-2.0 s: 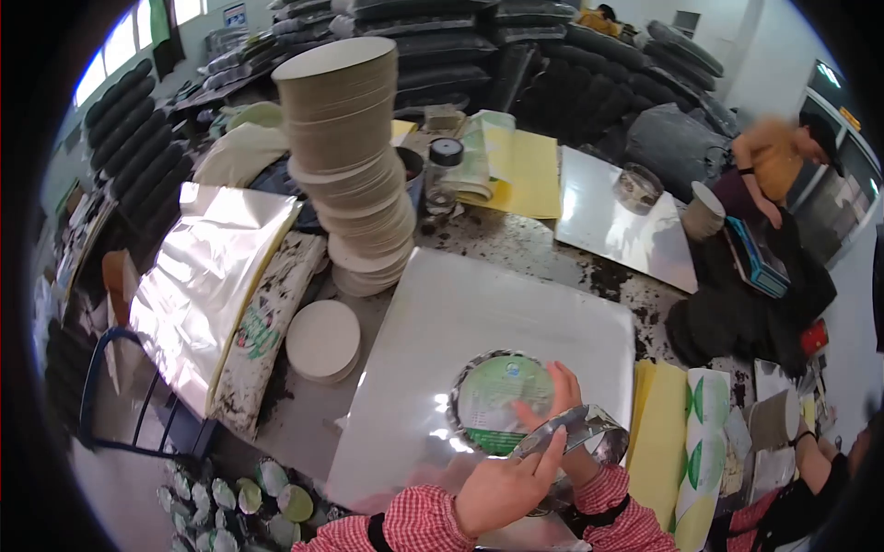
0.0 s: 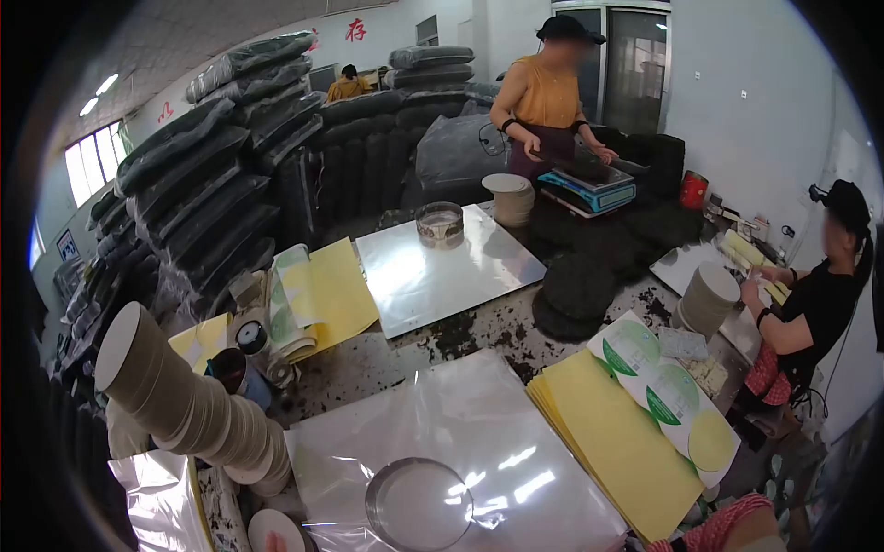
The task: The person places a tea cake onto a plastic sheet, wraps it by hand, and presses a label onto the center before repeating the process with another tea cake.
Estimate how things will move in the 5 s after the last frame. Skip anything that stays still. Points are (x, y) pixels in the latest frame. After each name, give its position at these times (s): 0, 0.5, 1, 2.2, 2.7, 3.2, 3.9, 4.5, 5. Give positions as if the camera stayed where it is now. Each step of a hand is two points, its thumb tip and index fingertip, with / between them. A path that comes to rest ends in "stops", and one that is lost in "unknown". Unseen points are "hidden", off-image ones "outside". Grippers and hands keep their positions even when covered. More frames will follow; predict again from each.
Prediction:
dark round tea cake: (577, 287) hidden hidden (413, 502) (415, 503) (424, 503) (416, 501) (422, 508) (422, 508)
clear plastic sheet: (442, 462) (442, 462) (442, 462) (442, 462) (442, 462) (442, 462) (442, 462) (442, 462) (441, 500)

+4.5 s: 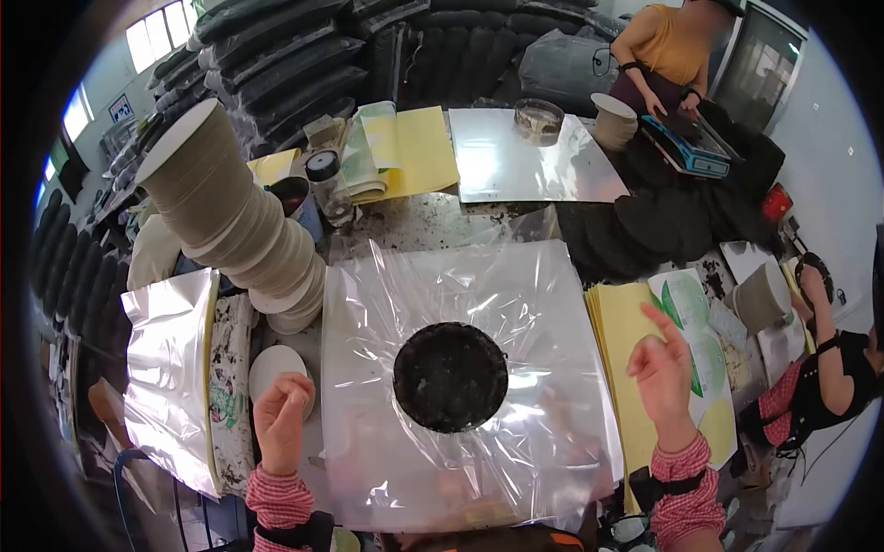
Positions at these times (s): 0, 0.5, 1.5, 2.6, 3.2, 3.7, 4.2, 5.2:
dark round tea cake: (450, 377) (450, 377) (457, 383) (451, 387) (470, 387) (474, 388) (449, 384) (440, 386)
clear plastic sheet: (463, 384) (459, 383) (453, 363) (452, 380) (445, 386) (447, 388) (456, 386) hidden
round green label: (706, 363) (706, 363) (706, 363) (706, 363) (703, 367) (725, 368) (790, 330) (453, 387)
left hand: (319, 404)/(316, 405) (411, 546)/(401, 534) (468, 396)/(444, 355) (475, 411)/(463, 368) (477, 408)/(472, 363) (478, 409)/(473, 365) (480, 406)/(468, 365) (402, 408)/(391, 380)
right hand: (643, 349)/(643, 308) (557, 395)/(550, 390) (493, 383)/(483, 355) (469, 406)/(465, 395) (685, 383)/(688, 378) (749, 377)/(748, 373) (794, 348)/(794, 340) (420, 431)/(402, 377)

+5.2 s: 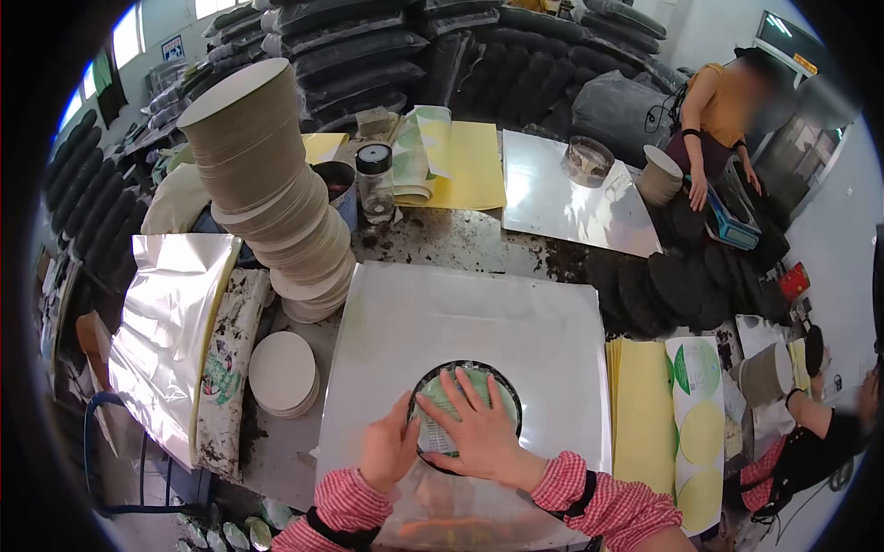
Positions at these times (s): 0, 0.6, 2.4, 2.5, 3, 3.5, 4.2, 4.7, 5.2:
metal ring mold: (466, 417) (460, 494) (471, 413) stops
dark round tea cake: (467, 417) outside hidden hidden hidden hidden hidden hidden hidden
dark round tea cake: hidden hidden (656, 292) (656, 292) (649, 288) (603, 293) (468, 400) stops
white cardboard disc: (282, 370) (282, 370) hidden (275, 371) (375, 376) (450, 410) hidden hidden hidden
left hand: (412, 426)/(405, 396) (420, 518)/(409, 486) unknown
right hand: (428, 452)/(422, 397) (388, 518)/(373, 487) unknown

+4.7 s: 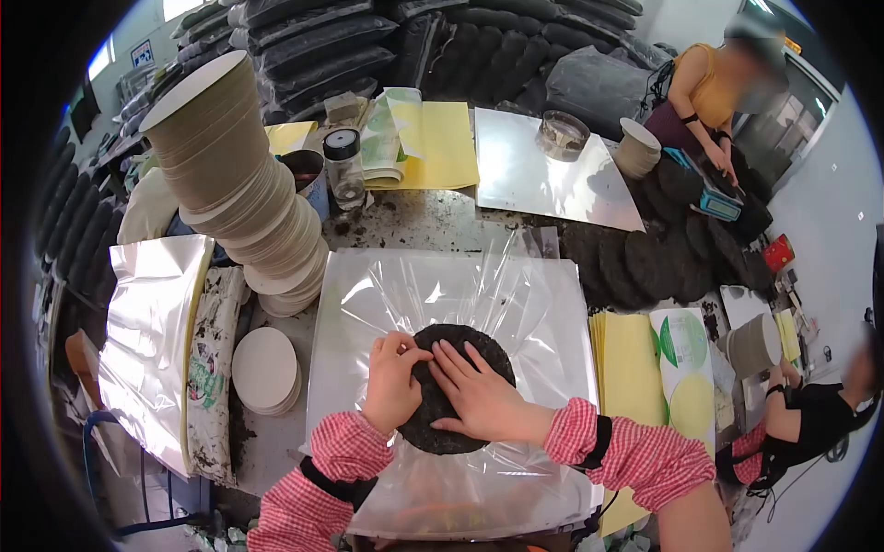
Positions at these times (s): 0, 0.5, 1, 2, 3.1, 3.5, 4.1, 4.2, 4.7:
dark round tea cake: (452, 388) (450, 387) (463, 400) (477, 397) (467, 397) (480, 396) (497, 399) (500, 400) (504, 407)
clear plastic sheet: (452, 386) (452, 386) (476, 375) (471, 350) (460, 388) (460, 390) (471, 393) stops
left hand: (414, 377)/(424, 352) (420, 414)/(426, 360) (428, 430)/(419, 422) (457, 434)/(443, 410) (470, 421)/(463, 372) (485, 429)/(471, 373) unknown
right hand: (434, 426)/(435, 362) (434, 429)/(434, 368) (481, 414)/(477, 383) (482, 417)/(516, 367) (466, 404)/(467, 392) (494, 395)/(498, 392) (655, 346)/(668, 345) (655, 345)/(671, 344) (665, 333)/(671, 335)

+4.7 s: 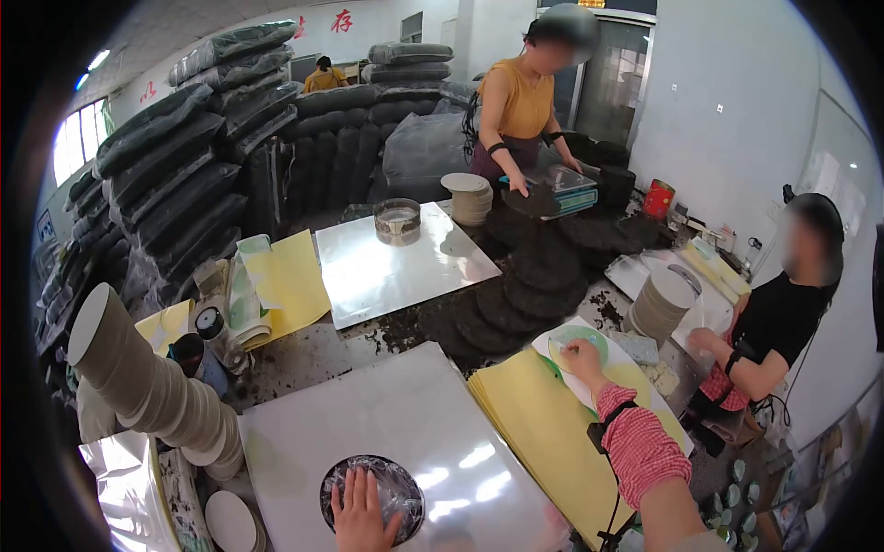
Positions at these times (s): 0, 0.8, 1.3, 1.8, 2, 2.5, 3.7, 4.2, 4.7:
metal ring mold: (373, 502) (373, 502) (373, 502) (395, 549) (397, 545) (394, 545) (365, 495) stops
dark round tea cake: (373, 501) (327, 500) (335, 504) outside hidden hidden hidden hidden hidden
clear plastic sheet: hidden hidden hidden hidden hidden (388, 488) (369, 476) stops
white cardboard disc: (231, 522) (231, 522) (231, 522) (231, 522) (231, 522) (231, 522) (229, 521) (231, 525) (373, 490)
round green label: (579, 349) (357, 500) (356, 506) hidden hidden hidden hidden hidden hidden
left hand: (400, 514)/(369, 474) (398, 515)/(381, 478) (336, 521)/(323, 502) outside outside outside (253, 541)/(229, 519) (242, 545)/(227, 523) (398, 512)/(393, 471)
right hand: (557, 351)/(565, 349) (385, 532)/(369, 475) (356, 539)/(328, 503) outside outside outside/(417, 528) outside (500, 347)/(491, 326) (489, 345)/(487, 328)

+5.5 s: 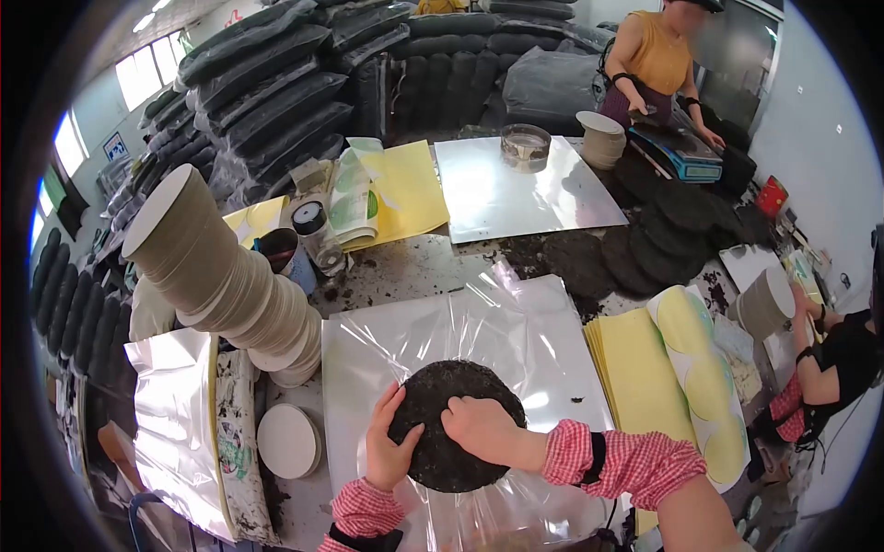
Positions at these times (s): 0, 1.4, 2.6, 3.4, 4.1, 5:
clear plastic sheet: (463, 411) (453, 426) (448, 397) (448, 416) (467, 425) (485, 433)
left hand: (422, 431)/(406, 391) (359, 458)/(354, 455) (470, 452)/(433, 401) (465, 457)/(462, 412) (475, 450)/(473, 408) (466, 446)/(470, 409)
right hand: (458, 430)/(459, 421) (558, 413)/(565, 389) (464, 450)/(449, 433) (460, 440)/(455, 422) (718, 378)/(730, 392) (710, 460)/(720, 453)

